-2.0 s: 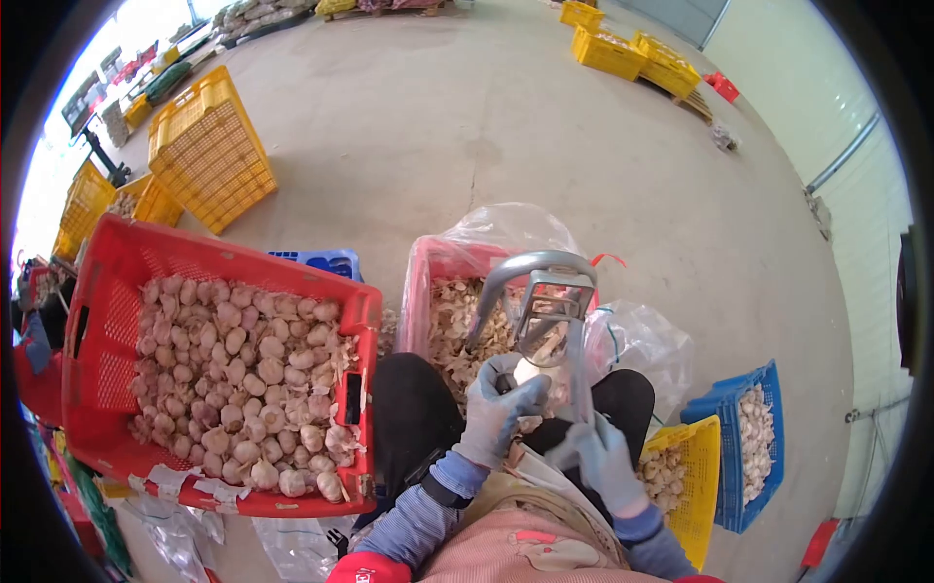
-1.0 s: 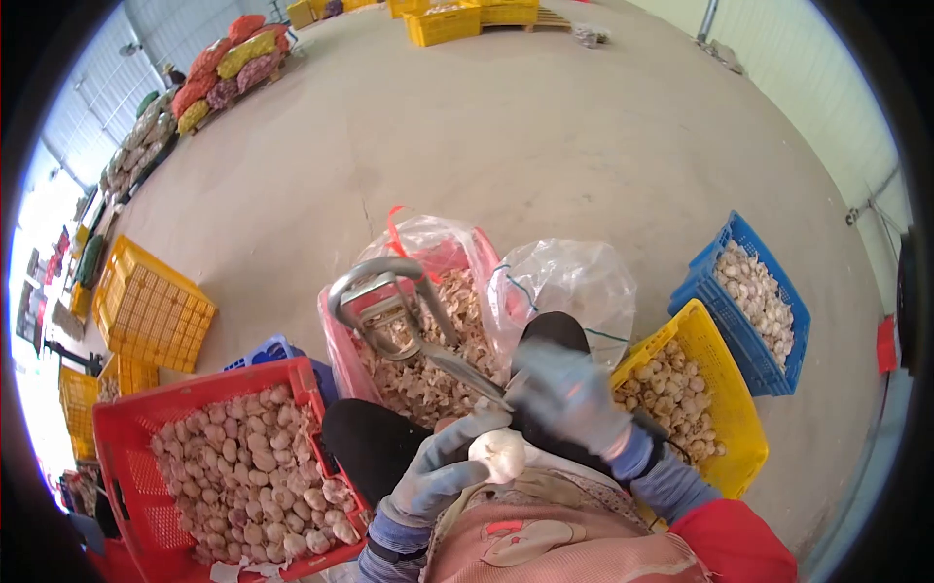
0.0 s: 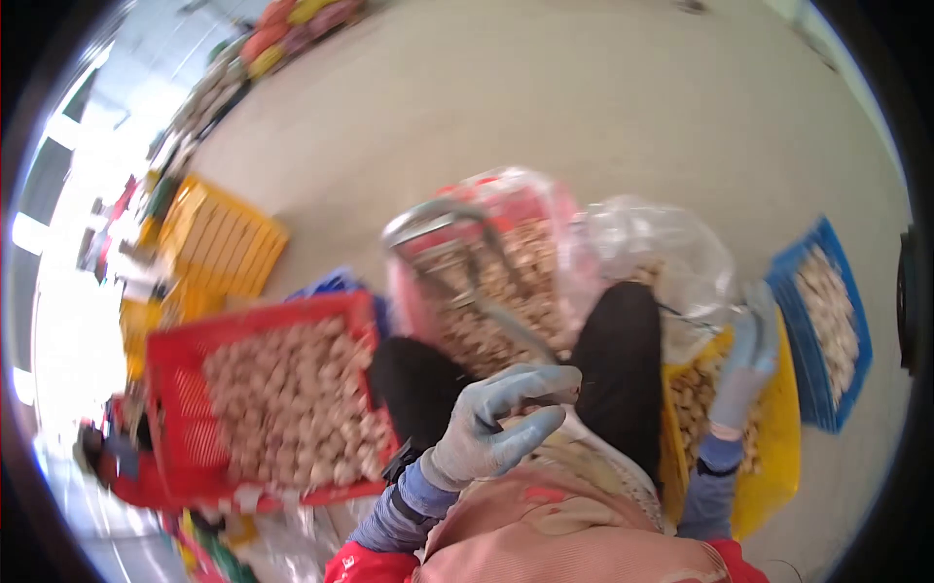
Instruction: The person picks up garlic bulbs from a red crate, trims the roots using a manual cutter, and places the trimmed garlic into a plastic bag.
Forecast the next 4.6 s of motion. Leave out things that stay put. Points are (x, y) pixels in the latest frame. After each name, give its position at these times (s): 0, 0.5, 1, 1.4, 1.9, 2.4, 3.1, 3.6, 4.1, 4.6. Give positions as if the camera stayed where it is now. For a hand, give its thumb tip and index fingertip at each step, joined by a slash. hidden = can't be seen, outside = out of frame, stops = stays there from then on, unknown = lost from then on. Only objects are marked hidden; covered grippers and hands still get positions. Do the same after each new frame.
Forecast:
metal cutter lever: (514, 328) (512, 316) (497, 325) (507, 326) (482, 320) (496, 322) (514, 324) (532, 333) (505, 320) (520, 326)
garlic bulb: hidden hidden (359, 368) (459, 326) (461, 327) (468, 357) (495, 403) (464, 345) (457, 373) (480, 431)
left hand: (553, 414)/(569, 385) (332, 373)/(322, 359) (361, 373)/(350, 337) (464, 342)/(451, 300) (467, 337)/(461, 300) (473, 365)/(468, 334) (498, 417)/(491, 372) (471, 358)/(462, 317) (462, 384)/(468, 345) (478, 436)/(495, 421)
right hand: (747, 314)/(755, 291) (527, 361)/(542, 336) (517, 380)/(518, 376) (520, 390)/(532, 370) (503, 400)/(504, 385) (520, 382)/(525, 339) (510, 391)/(512, 390) (531, 369)/(534, 358) (512, 377)/(518, 338) (491, 412)/(473, 403)

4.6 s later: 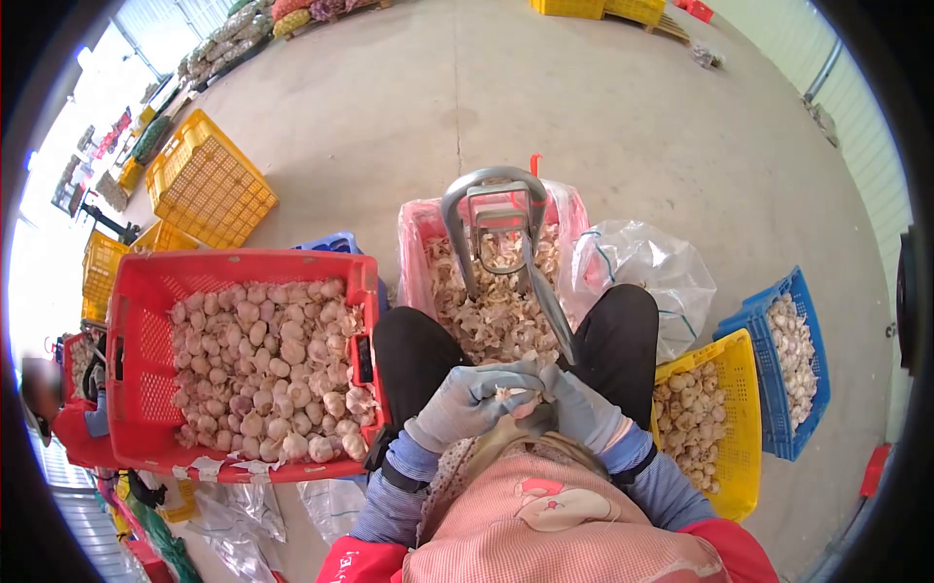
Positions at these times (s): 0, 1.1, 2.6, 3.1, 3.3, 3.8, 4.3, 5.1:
metal cutter lever: (550, 306) (550, 306) (550, 306) (550, 306) (553, 297) (550, 297) (549, 304) (541, 289)
garlic bulb: (518, 396) (684, 284) hidden hidden hidden hidden hidden hidden
garlic bulb: hidden hidden hidden (336, 345) (334, 333) (498, 301) (505, 297) (554, 351)
left hand: (523, 398)/(532, 388) (420, 348)/(417, 336) (288, 368)/(255, 338) (339, 349)/(332, 327) (335, 345)/(326, 318) (506, 310)/(494, 288) (496, 304)/(509, 302) (502, 368)/(504, 361)
right hand: (537, 374)/(505, 371) (699, 289)/(689, 279) (687, 307)/(688, 296) (563, 321)/(566, 293) (544, 345)/(544, 326) (552, 356)/(547, 347) (549, 357)/(555, 334) (577, 335)/(545, 347)

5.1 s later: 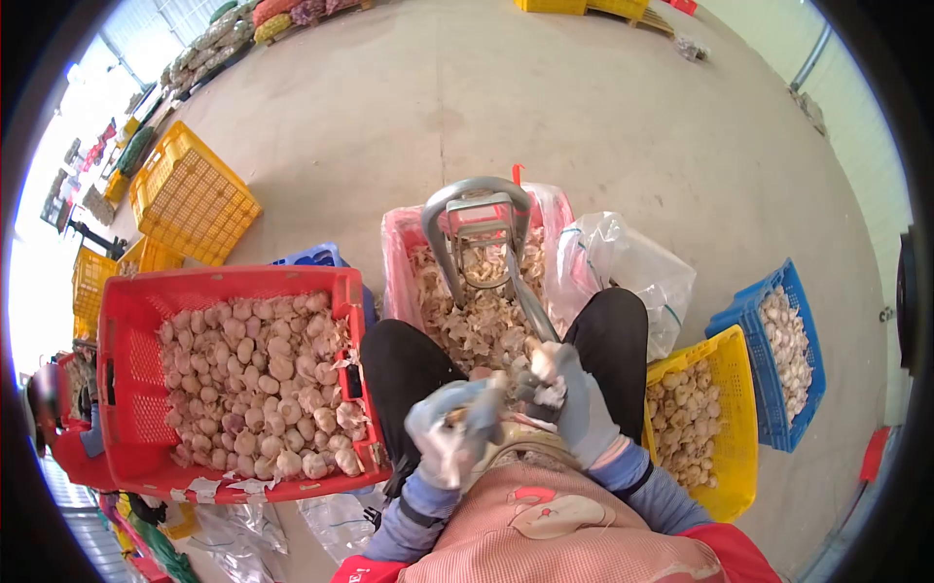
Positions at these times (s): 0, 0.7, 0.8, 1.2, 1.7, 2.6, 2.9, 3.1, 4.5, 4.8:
metal cutter lever: (528, 302) (539, 322) (547, 321) (547, 325) (529, 299) (540, 316) stops
garlic bulb: (543, 364) (484, 335) (485, 322) (483, 328) (480, 307) (527, 372) (553, 385) (569, 380) hidden hidden
left hand: (490, 388)/(492, 379) (495, 349)/(460, 300) (493, 338)/(472, 294) (484, 335)/(485, 310) (480, 314)/(480, 292) (530, 394)/(519, 353) (537, 401)/(532, 383) (516, 375)/(521, 370) (598, 254)/(612, 193) (400, 274)/(391, 240)
right hand: (566, 348)/(534, 359) (548, 332)/(536, 324) (583, 319)/(529, 338) (569, 320)/(530, 345) (536, 335)/(544, 307) (555, 364)/(544, 354) (566, 375)/(540, 374) (594, 356)/(556, 375) (708, 292)/(707, 294) (685, 318)/(680, 321)

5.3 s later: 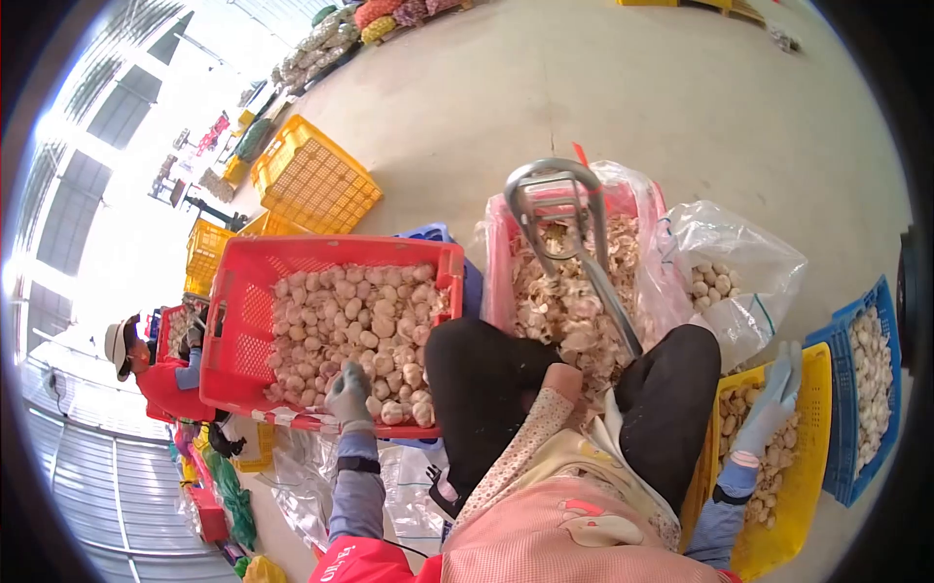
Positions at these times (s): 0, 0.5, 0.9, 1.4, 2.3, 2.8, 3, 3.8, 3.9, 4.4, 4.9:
metal cutter lever: (609, 299) (609, 299) (593, 274) (595, 283) (596, 273) (591, 268) (595, 276) stops
garlic bulb: hidden hidden hidden (428, 306) (562, 279) (558, 276) (561, 274) (594, 344) (605, 344) (669, 310) hidden
left hand: (347, 364)/(356, 370) (431, 333)/(428, 320) (424, 340)/(419, 323) (428, 310)/(425, 274) (567, 290)/(558, 269) (567, 284)/(556, 268) (566, 281)/(559, 268) (575, 367)/(582, 346) (571, 370)/(581, 349) (555, 349)/(561, 331) (371, 309)/(368, 303)
right hand: (785, 360)/(793, 346) (651, 350)/(652, 325) (606, 335)/(603, 314) (603, 304)/(634, 268) (593, 322)/(599, 314) (591, 323)/(603, 301) (590, 320)/(606, 300) (606, 321)/(589, 333) (628, 316)/(595, 335) (699, 280)/(645, 294) (805, 383)/(814, 371)

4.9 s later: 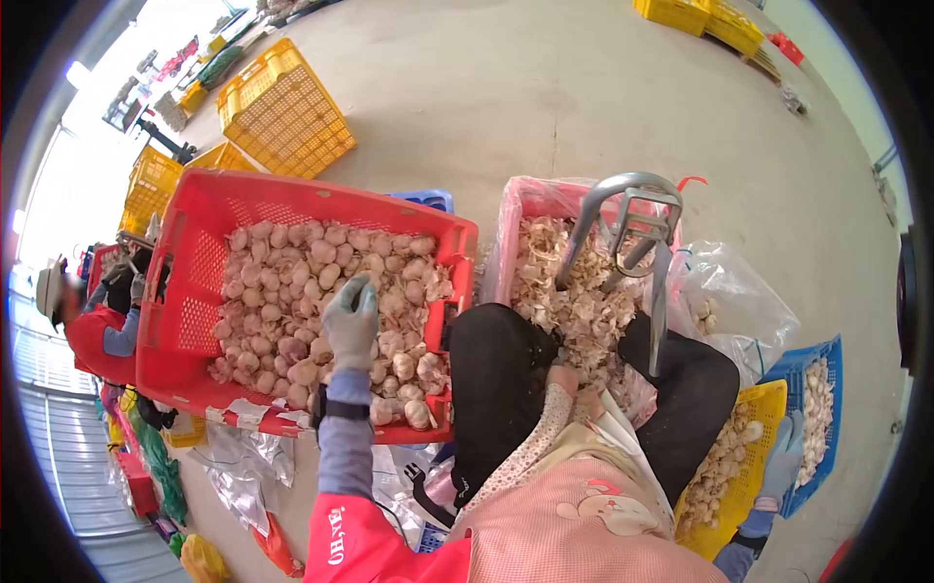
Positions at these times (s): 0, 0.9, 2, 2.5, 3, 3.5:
metal cutter lever: (658, 306) (658, 306) (674, 298) (648, 289) (661, 314) (661, 314)
garlic bulb: hidden (593, 371) (627, 293) (621, 291) (608, 358) hidden
left hand: (372, 288)/(366, 277) (594, 404)/(604, 347) (638, 304)/(620, 285) (637, 298)/(616, 281) (604, 378)/(598, 338) (652, 403)/(653, 388)
right hand: (791, 419)/(795, 410) (612, 380)/(606, 355) (675, 351)/(668, 351) (643, 327)/(662, 310) (618, 347)/(595, 331) (625, 372)/(603, 367)

